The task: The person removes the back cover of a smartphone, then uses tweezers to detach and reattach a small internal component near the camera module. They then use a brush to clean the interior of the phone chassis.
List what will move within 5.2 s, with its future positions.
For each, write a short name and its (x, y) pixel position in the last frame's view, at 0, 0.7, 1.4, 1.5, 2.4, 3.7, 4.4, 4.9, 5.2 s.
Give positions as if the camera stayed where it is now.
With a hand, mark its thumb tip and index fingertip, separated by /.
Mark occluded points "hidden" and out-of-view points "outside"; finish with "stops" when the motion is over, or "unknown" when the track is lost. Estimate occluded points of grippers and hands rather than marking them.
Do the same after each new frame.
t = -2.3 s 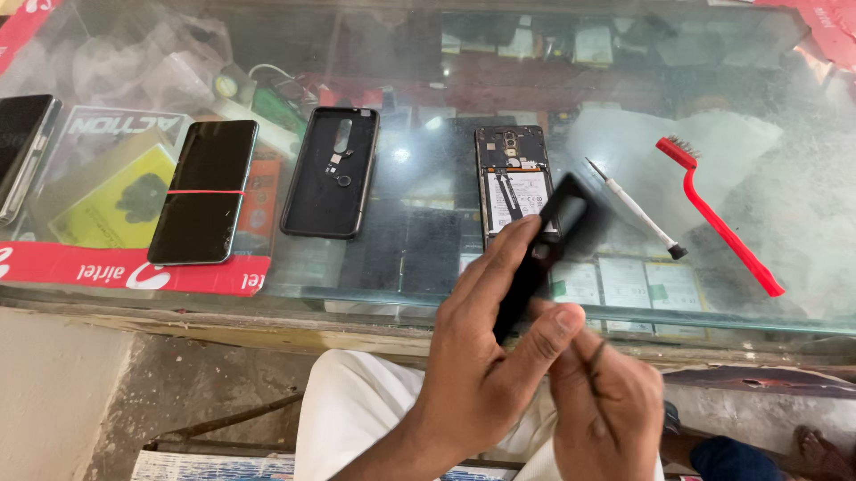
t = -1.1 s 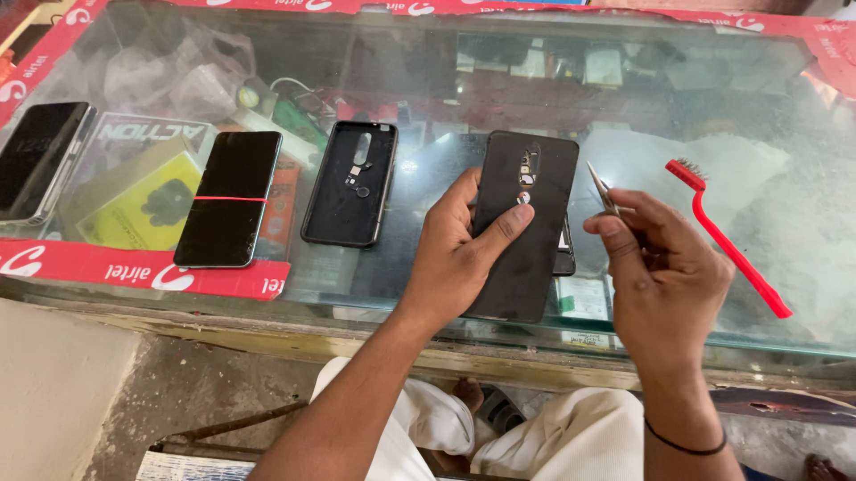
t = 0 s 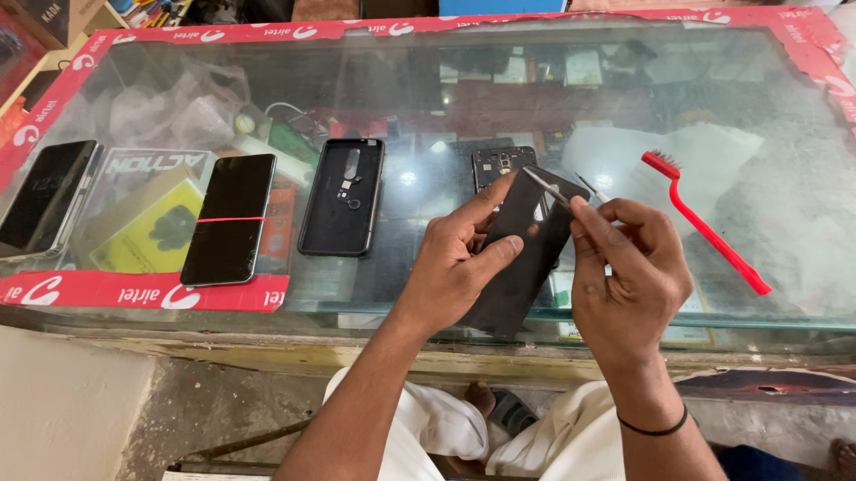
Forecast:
metal tweezers: (567, 203) (566, 204) (567, 204) (557, 210) (576, 210) (522, 243) (513, 246) (542, 270) (539, 266)
left hand: (515, 243)/(515, 171) (513, 245)/(512, 174) (513, 244)/(510, 174) (512, 242)/(510, 173) (507, 240)/(497, 184) (520, 252)/(503, 208) (521, 253)/(505, 208) (522, 252)/(505, 213) (522, 252)/(504, 217)
right hand: (578, 222)/(581, 199) (578, 224)/(578, 199) (576, 223)/(578, 201) (570, 228)/(567, 208) (589, 224)/(591, 212) (540, 278)/(540, 242) (530, 281)/(527, 244) (555, 299)/(558, 265) (550, 300)/(552, 266)

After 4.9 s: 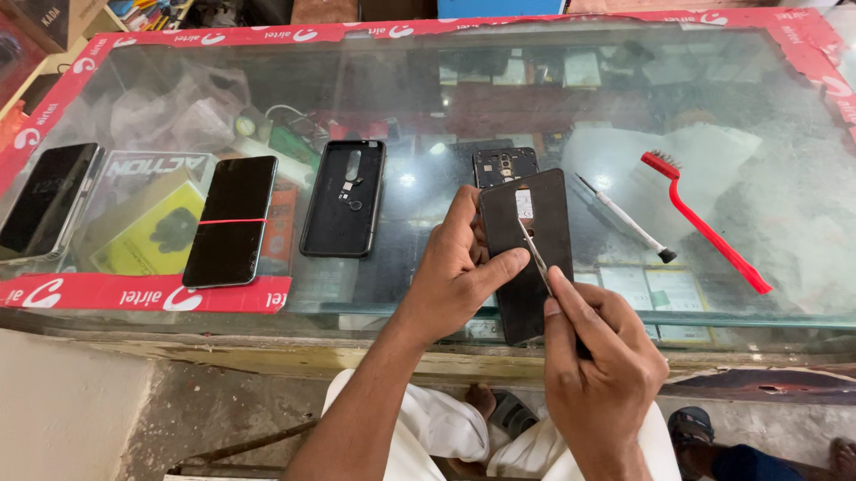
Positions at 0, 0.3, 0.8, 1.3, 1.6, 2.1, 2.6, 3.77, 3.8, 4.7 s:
black phone back cover: (530, 257) (531, 257) (530, 257) (528, 255) (526, 256) (527, 255) (531, 263) (538, 274) stops
metal tweezers: (543, 270) (540, 266) (543, 265) (548, 271) (545, 274) (555, 274) (618, 209) (655, 193) (657, 190) (610, 186)
left hand: (523, 253)/(506, 214) (523, 253)/(505, 218) (523, 253)/(505, 215) (521, 251)/(501, 216) (520, 250)/(498, 219) (520, 251)/(497, 222) (522, 258)/(503, 207) (524, 269)/(515, 205) stops
right hand: (557, 299)/(559, 265) (551, 300)/(553, 267) (553, 298)/(555, 263) (559, 304)/(561, 272) (557, 305)/(561, 276) (569, 300)/(574, 273) (525, 238)/(608, 190) (570, 221)/(623, 215) (578, 211)/(626, 211) (575, 232)/(597, 223)

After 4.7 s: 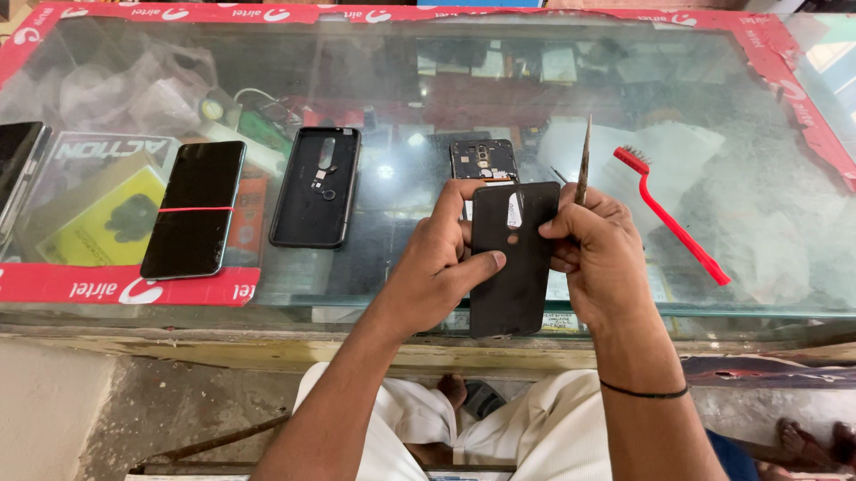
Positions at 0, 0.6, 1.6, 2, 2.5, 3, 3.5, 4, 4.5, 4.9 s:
black phone back cover: (512, 259) (513, 258) (506, 252) (506, 253) (499, 245) (509, 236) (538, 223) (638, 238) (488, 240) (479, 212)
metal tweezers: (583, 180) (582, 181) (623, 199) (621, 200) (595, 197) (580, 240) (626, 222) (591, 319) (580, 252) (605, 195)
left hand: (498, 258)/(491, 192) (500, 258)/(490, 192) (494, 248)/(481, 185) (494, 249)/(478, 184) (488, 237)/(470, 165) (492, 220)/(481, 183) (488, 217)/(499, 236) (457, 190)/(475, 214) (472, 197)/(459, 242) (450, 180)/(459, 199)
right hand: (549, 225)/(570, 216) (551, 235)/(569, 220) (553, 218)/(545, 213) (575, 210)/(546, 198) (588, 216)/(582, 184) (537, 263)/(544, 245) (579, 229)/(568, 226) (632, 232)/(584, 248) (532, 249)/(531, 239) (601, 222)/(606, 184)

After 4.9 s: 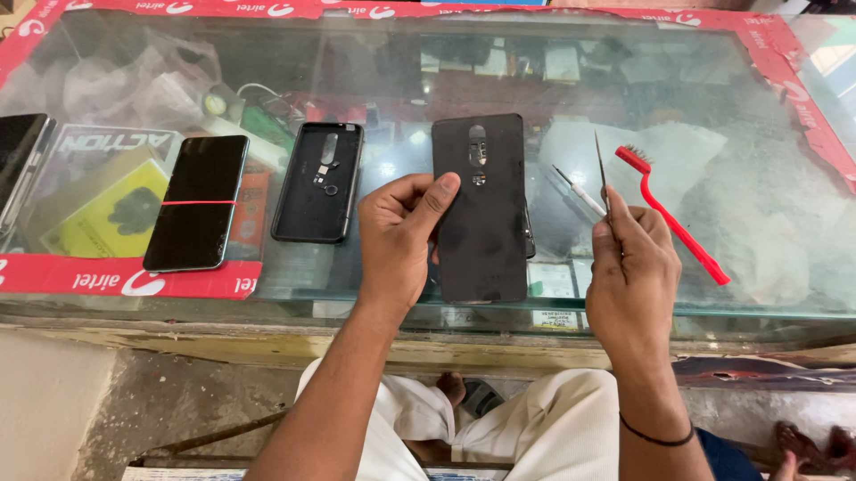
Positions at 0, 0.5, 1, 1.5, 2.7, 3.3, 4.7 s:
black phone back cover: (480, 210) (406, 145) (407, 202) stops
metal tweezers: (606, 195) (597, 202) (593, 202) (591, 205) (597, 208) (601, 208) (549, 203)
fingerprint sensor with flex cable: (324, 183) (324, 183) (324, 183) (324, 183) (324, 183) hidden (512, 231)
left hand: (452, 178)/(461, 197) (353, 122)/(376, 131) (402, 165)/(377, 141) (431, 328)/(448, 294) (246, 295)/(252, 272) (343, 171)/(327, 165) (510, 241)/(472, 205)
right hand: (601, 222)/(608, 183) (598, 226)/(603, 196) (598, 225)/(598, 202) (598, 227)/(596, 204) (607, 234)/(605, 205) (618, 246)/(612, 201) (555, 233)/(537, 227)

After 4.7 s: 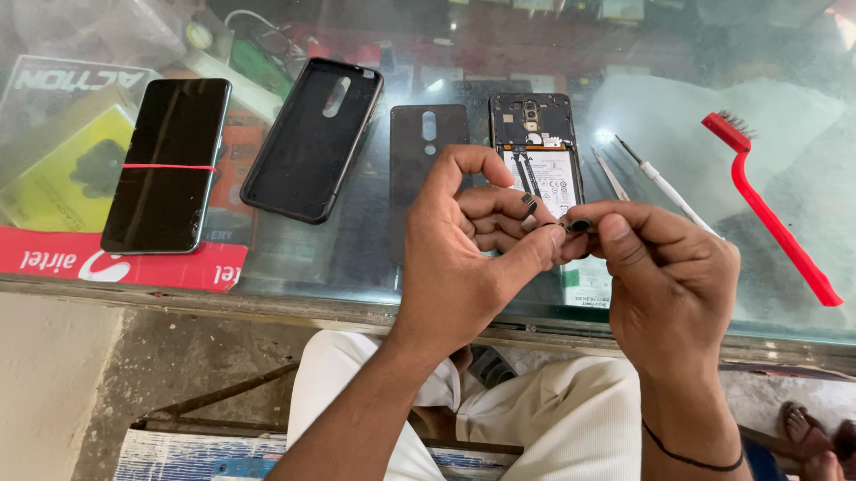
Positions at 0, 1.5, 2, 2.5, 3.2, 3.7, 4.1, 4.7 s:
metal tweezers: (614, 183) (614, 183) (614, 183) (613, 232) (754, 300) (650, 327) (621, 329) (609, 327)
fingerprint sensor with flex cable: (559, 220) (506, 236) (533, 208) (535, 198) (547, 194) (537, 196) stops
left hand: (552, 230)/(509, 183) (543, 238)/(544, 228) (550, 223)/(556, 189) (548, 219)/(544, 183) (555, 219)/(527, 181) (544, 217)/(494, 165) (544, 217)/(492, 167) (540, 221)/(492, 175)
right hand: (609, 222)/(586, 212) (645, 209)/(660, 200) (639, 235)/(646, 219) (596, 322)/(638, 261) (815, 291)/(792, 314) (637, 264)/(644, 267) (592, 265)/(623, 272) (576, 254)/(600, 275)

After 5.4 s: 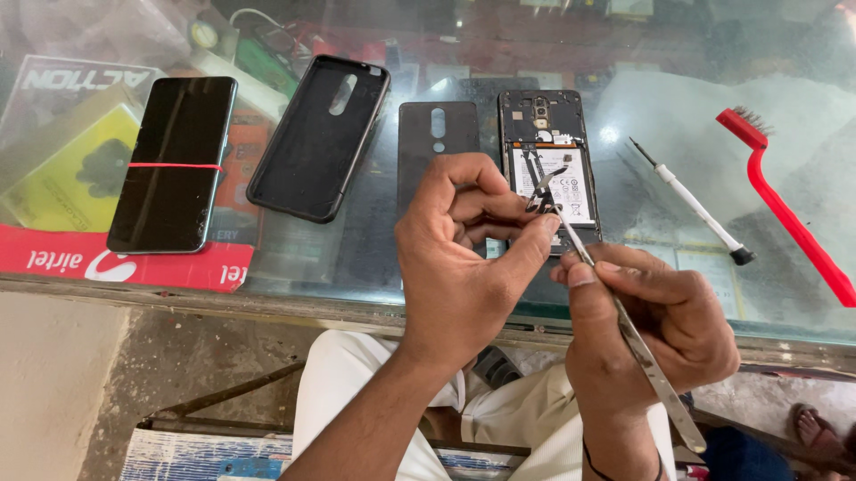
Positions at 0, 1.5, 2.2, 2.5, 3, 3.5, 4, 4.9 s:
metal tweezers: (631, 331) (625, 328) (624, 325) (623, 326) stops
left hand: (546, 220)/(503, 186) (547, 212)/(543, 203) stops
right hand: (586, 255)/(609, 277) (585, 253)/(609, 262) (579, 246)/(599, 262) stops

